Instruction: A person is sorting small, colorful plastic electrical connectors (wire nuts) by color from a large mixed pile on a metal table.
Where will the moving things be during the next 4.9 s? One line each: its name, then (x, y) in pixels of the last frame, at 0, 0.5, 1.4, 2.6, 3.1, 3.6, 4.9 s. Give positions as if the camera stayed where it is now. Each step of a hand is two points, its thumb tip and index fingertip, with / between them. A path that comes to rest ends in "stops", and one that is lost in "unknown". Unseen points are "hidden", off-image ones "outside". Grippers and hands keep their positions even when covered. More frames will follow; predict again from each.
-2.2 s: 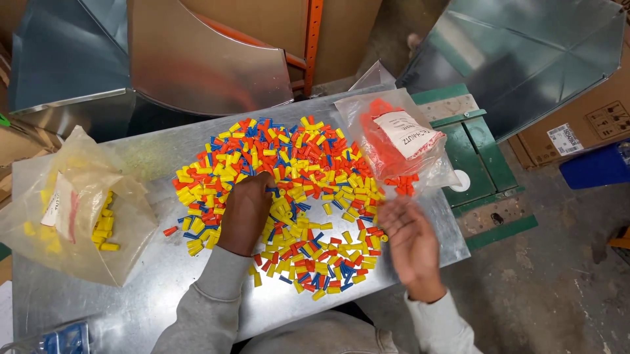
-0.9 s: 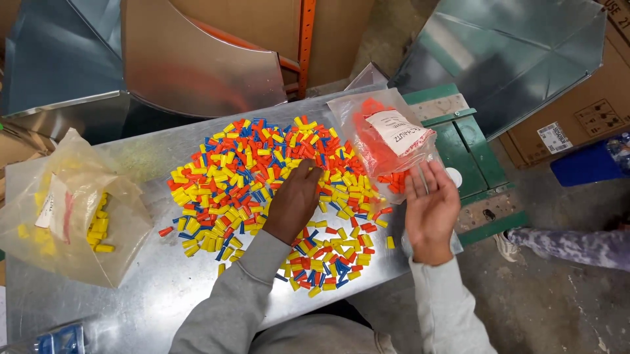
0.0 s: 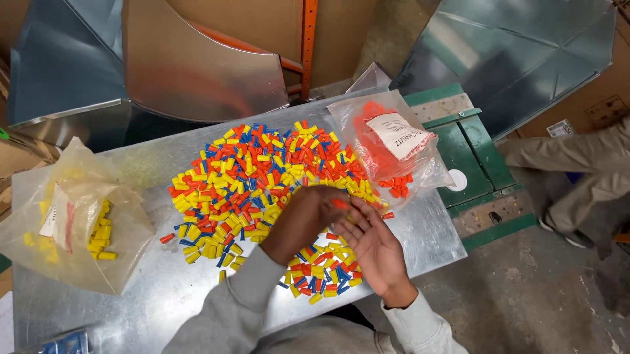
handful of orange wire nuts: (340, 204) (385, 228) (368, 231) (394, 232) hidden hidden hidden
left hand: (348, 209)/(355, 201) (324, 214)/(324, 193) (331, 213)/(339, 194) (334, 227)/(336, 218) (333, 226)/(352, 212) (331, 224)/(340, 220) (305, 251)/(316, 221)
right hand: (372, 212)/(354, 197) (405, 217)/(387, 208) (383, 226)/(366, 214) (419, 218)/(392, 208) (485, 162)/(438, 147) (415, 222)/(396, 218) (349, 225)/(332, 219)

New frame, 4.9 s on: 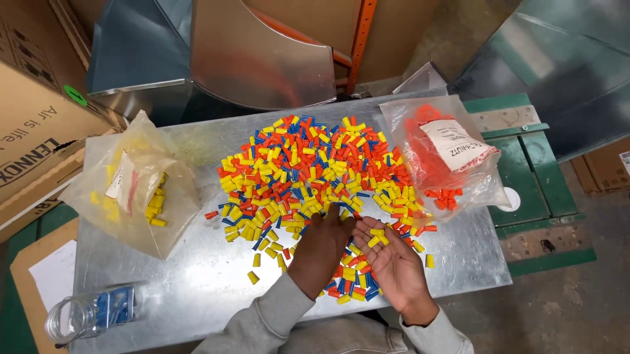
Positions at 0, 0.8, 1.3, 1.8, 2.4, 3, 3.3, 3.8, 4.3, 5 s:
handful of yellow wire nuts: (378, 237) (363, 227) (320, 226) (213, 214) hidden hidden hidden hidden hidden hidden
handful of yellow wire nuts: hidden hidden hidden hidden hidden (286, 277) (324, 283) (307, 300) (276, 291) (284, 292)
left hand: (337, 247)/(351, 218) (347, 237)/(353, 220) (283, 232)/(289, 211) (202, 271)/(212, 258) (266, 284)/(264, 253) (273, 295)/(271, 267) (296, 276)/(280, 239) (290, 269)/(293, 257) (260, 285)/(261, 279) (269, 263)/(274, 255)
right hand: (387, 228)/(369, 219) (374, 216)/(356, 209) (331, 211)/(313, 205) (219, 189)/(203, 198) (280, 196)/(268, 191) (297, 260)/(283, 252) (339, 269)/(326, 259) (315, 282)/(302, 283) (284, 272)/(279, 265) (290, 280)/(279, 273)

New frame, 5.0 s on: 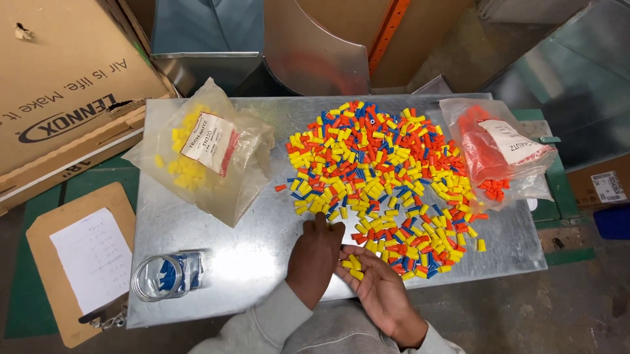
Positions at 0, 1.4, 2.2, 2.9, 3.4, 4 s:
handful of yellow wire nuts: (353, 266) (329, 247) (323, 230) (341, 247) (338, 251) (287, 206)
left hand: (327, 241)/(333, 233) (303, 214)/(311, 203) (291, 234)/(288, 215) (312, 226)/(314, 206) (311, 221)/(321, 204) (290, 213)/(284, 195)
right hand: (362, 255)/(346, 249) (342, 232)/(326, 231) (331, 215)/(316, 211) (352, 231)/(333, 229) (347, 233)/(330, 235) (296, 190)/(281, 189)

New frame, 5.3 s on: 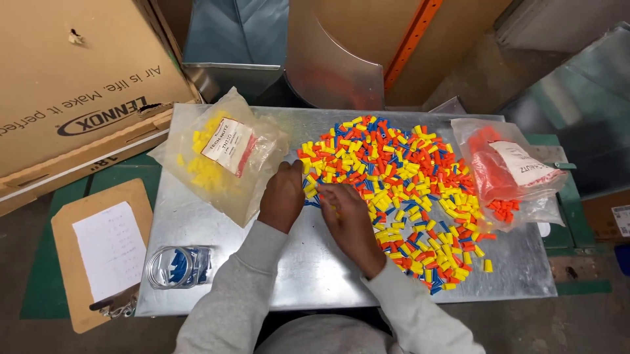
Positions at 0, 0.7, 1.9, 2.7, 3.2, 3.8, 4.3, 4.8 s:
handful of orange wire nuts: hidden hidden (290, 233) (352, 239) (333, 282) (352, 250) (361, 243) (370, 226)
left hand: (300, 187)/(300, 167) (293, 187)/(296, 183) (284, 233)/(285, 224) (331, 210)/(332, 198) (324, 193)/(326, 185) (323, 194)/(323, 197) (326, 197)/(328, 201) (345, 197)/(343, 190)
right hand: (322, 200)/(317, 190) (315, 194)/(305, 184) (307, 175)/(299, 175) (373, 225)/(349, 217) (329, 273)/(311, 269) (354, 237)/(340, 238) (364, 231)/(348, 229) (380, 214)/(357, 209)

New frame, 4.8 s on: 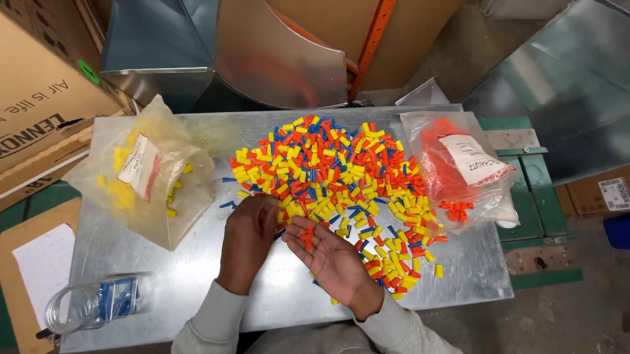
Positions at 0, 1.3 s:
handful of orange wire nuts: (307, 238) (320, 248)
left hand: (276, 210)/(276, 202) (286, 198)/(296, 189)
right hand: (316, 226)/(295, 220) (322, 233)/(306, 231)

